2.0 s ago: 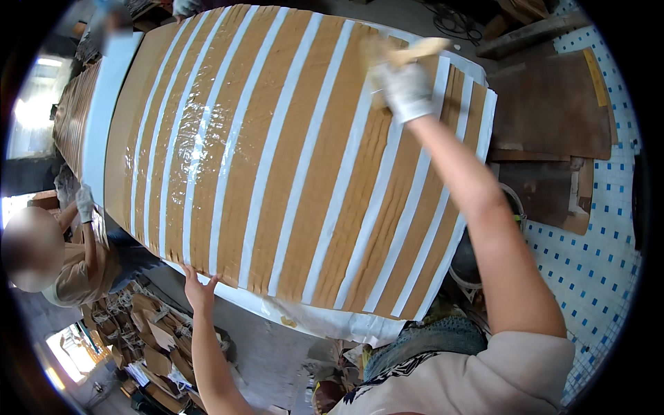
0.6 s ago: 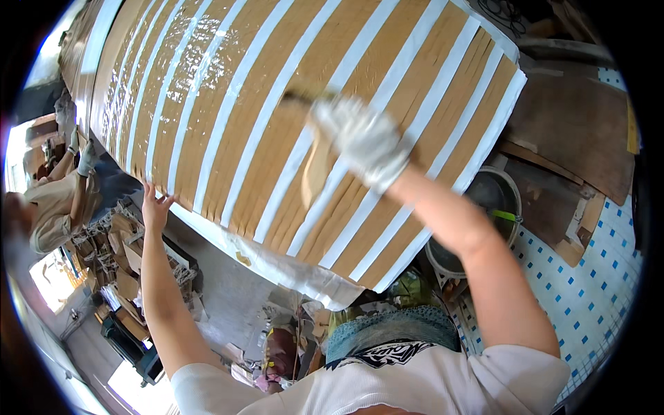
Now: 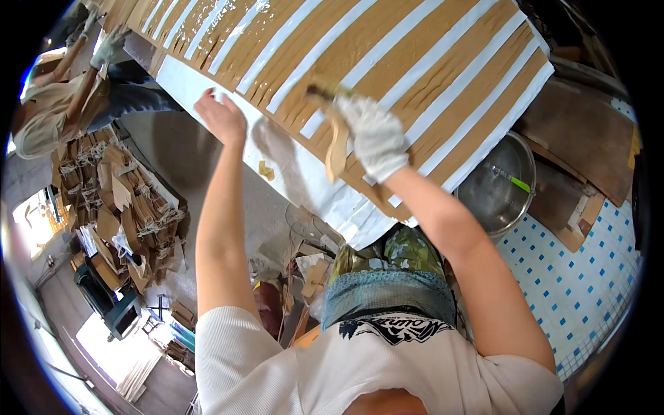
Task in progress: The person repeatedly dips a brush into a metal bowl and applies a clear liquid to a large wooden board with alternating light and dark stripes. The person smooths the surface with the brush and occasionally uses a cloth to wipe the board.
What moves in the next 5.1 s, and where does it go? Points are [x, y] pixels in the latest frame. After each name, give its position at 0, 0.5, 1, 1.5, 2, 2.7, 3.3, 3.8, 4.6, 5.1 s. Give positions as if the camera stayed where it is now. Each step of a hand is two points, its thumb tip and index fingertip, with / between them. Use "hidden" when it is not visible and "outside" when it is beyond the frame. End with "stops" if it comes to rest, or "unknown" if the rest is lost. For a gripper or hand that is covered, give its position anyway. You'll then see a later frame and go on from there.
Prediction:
wide wooden-handled brush: [336, 119] [329, 163] [485, 209] [477, 197] [501, 215] [474, 49] outside outside [468, 58] [431, 118]
left hand: [225, 94]/[213, 90] [271, 131]/[270, 104] [295, 136]/[256, 106] [278, 133]/[244, 104] [289, 142]/[246, 113] [296, 151]/[251, 120] [294, 150]/[256, 114] [296, 150]/[257, 114] [311, 140]/[264, 108] [319, 138]/[268, 105]
right hand: [356, 117]/[347, 101] [337, 157]/[337, 146] [476, 209]/[480, 209] [470, 196]/[471, 207] [500, 213]/[496, 213] [469, 56]/[471, 46] [499, 3]/[505, 7] outside [458, 72]/[463, 67] [424, 131]/[429, 119]

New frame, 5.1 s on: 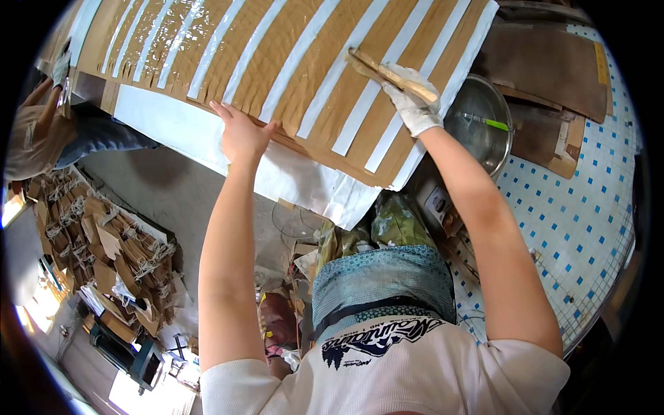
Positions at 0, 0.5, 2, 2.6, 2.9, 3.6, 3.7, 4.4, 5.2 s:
wide wooden-handled brush: [386, 75] [399, 77] [395, 130] [454, 148] [463, 165] [448, 17] outside outside outside
left hand: [279, 125]/[221, 106] [279, 131]/[219, 108] [247, 142]/[203, 117] [240, 140]/[196, 115] [245, 143]/[198, 118] [260, 145]/[206, 121] [259, 147]/[206, 122] [263, 152]/[207, 127] [261, 152]/[206, 129]
right hand: [382, 88]/[384, 77] [399, 94]/[406, 99] [396, 144]/[398, 139] [452, 150]/[452, 158] [457, 166]/[456, 176] [445, 23]/[450, 26] [454, 0]/[460, 5] outside outside

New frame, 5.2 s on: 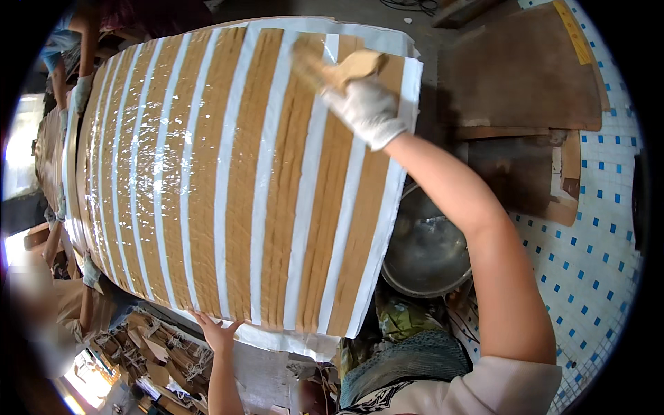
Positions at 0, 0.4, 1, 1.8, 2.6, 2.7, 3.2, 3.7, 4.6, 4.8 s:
wide wooden-handled brush: [332, 72] [379, 58] [393, 109] [384, 90] [353, 289] [345, 326] [337, 270] [348, 283] [331, 279] [323, 311]
left hand: [241, 320]/[197, 309] [238, 320]/[195, 307] [234, 321]/[193, 308] [233, 315]/[193, 302] [234, 312]/[194, 300] [234, 309]/[195, 298] [238, 305]/[192, 296] stops
right hand: [325, 96]/[342, 91] [367, 81]/[382, 80] [390, 126]/[408, 124] [378, 109]/[379, 99] [364, 279]/[352, 265] [354, 316]/[350, 310] [345, 275]/[337, 251] [353, 293]/[351, 274] [335, 293]/[330, 280] [337, 312]/[321, 300]

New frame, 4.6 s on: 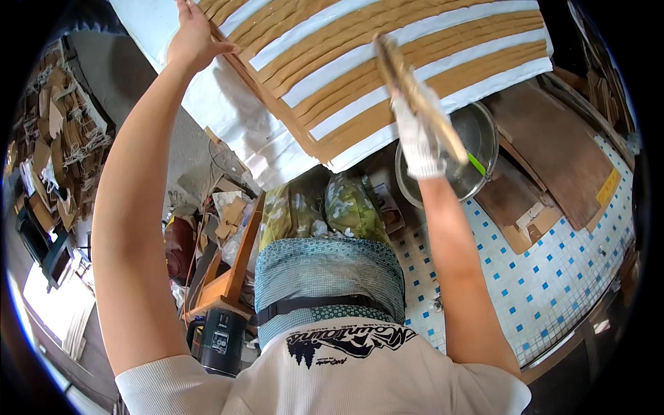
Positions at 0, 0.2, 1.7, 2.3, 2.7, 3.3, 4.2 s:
wide wooden-handled brush: [407, 85] [329, 119] [360, 122] [324, 79] [380, 182] [348, 115] outside
left hand: [233, 40]/outside [234, 43]/outside [187, 43]/[201, 2] [187, 27]/outside [225, 32]/outside [217, 38]/[187, 1] [223, 37]/[198, 0]
right hand: [392, 102]/[401, 86] [343, 132]/[342, 105] [360, 119]/[358, 110] [322, 79]/[316, 61] [379, 175]/[379, 171] [350, 108]/[347, 100] outside

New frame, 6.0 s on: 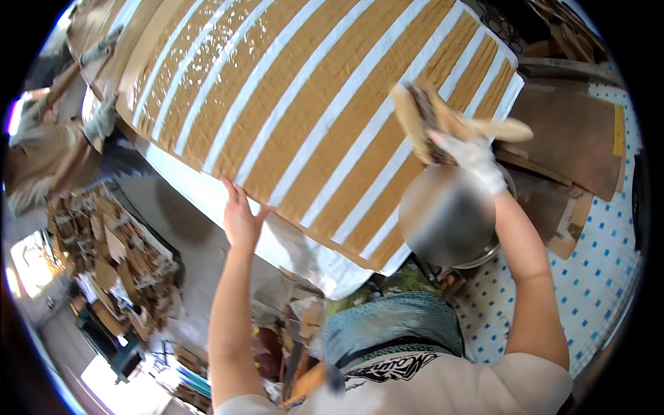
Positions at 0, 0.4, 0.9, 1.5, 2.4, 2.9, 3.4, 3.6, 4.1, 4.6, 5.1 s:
wide wooden-handled brush: [444, 122] [415, 70] [308, 12] outside [513, 76] [461, 74] [477, 93] [439, 108] [501, 92] [492, 128] [414, 234]
left hand: [272, 209]/[236, 184] [266, 212]/[233, 186] [264, 213]/[232, 188] [257, 217]/[226, 189] [248, 217]/[220, 190] [242, 213]/[215, 187] [240, 215]/[214, 187] [235, 215]/[210, 187] [239, 207]/[216, 184] [249, 202]/[222, 180] [260, 198]/[227, 175]
right hand: [431, 133]/[428, 123] [402, 78]/[409, 83] [314, 26]/[325, 31] outside [504, 74]/[506, 83] [460, 87]/[463, 88] [472, 100]/[477, 101] [439, 119]/[443, 114] [498, 104]/[503, 94] [479, 145]/[483, 137] [410, 241]/[407, 225]

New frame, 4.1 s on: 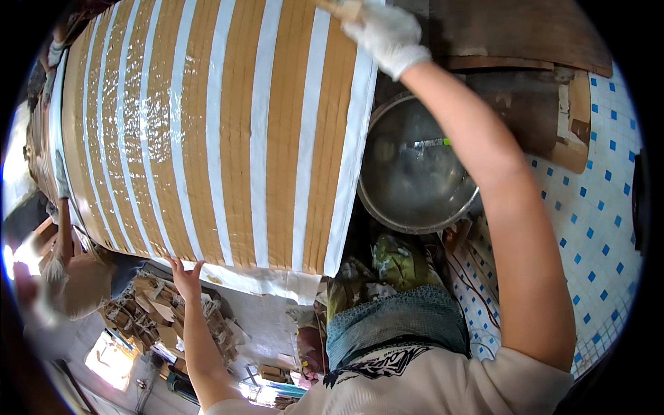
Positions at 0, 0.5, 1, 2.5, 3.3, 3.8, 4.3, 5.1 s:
wide wooden-handled brush: [342, 9] [364, 60] [332, 232] [361, 277] [465, 218] [456, 222] [359, 301] [378, 160]
left hand: [199, 260]/[176, 251] [201, 254]/[176, 247] [206, 247]/[177, 242] [309, 275]/[299, 270] [307, 271]/[310, 268] [306, 266]/[310, 264] [286, 271]/[291, 267] [281, 292]/[284, 280]
right hand: [347, 26]/[350, 8] [356, 93]/[365, 77] [328, 242]/[324, 224] [369, 280]/[359, 268] [458, 227]/[461, 225] [448, 233]/[452, 229] [366, 312]/[369, 287] [372, 159]/[375, 153]

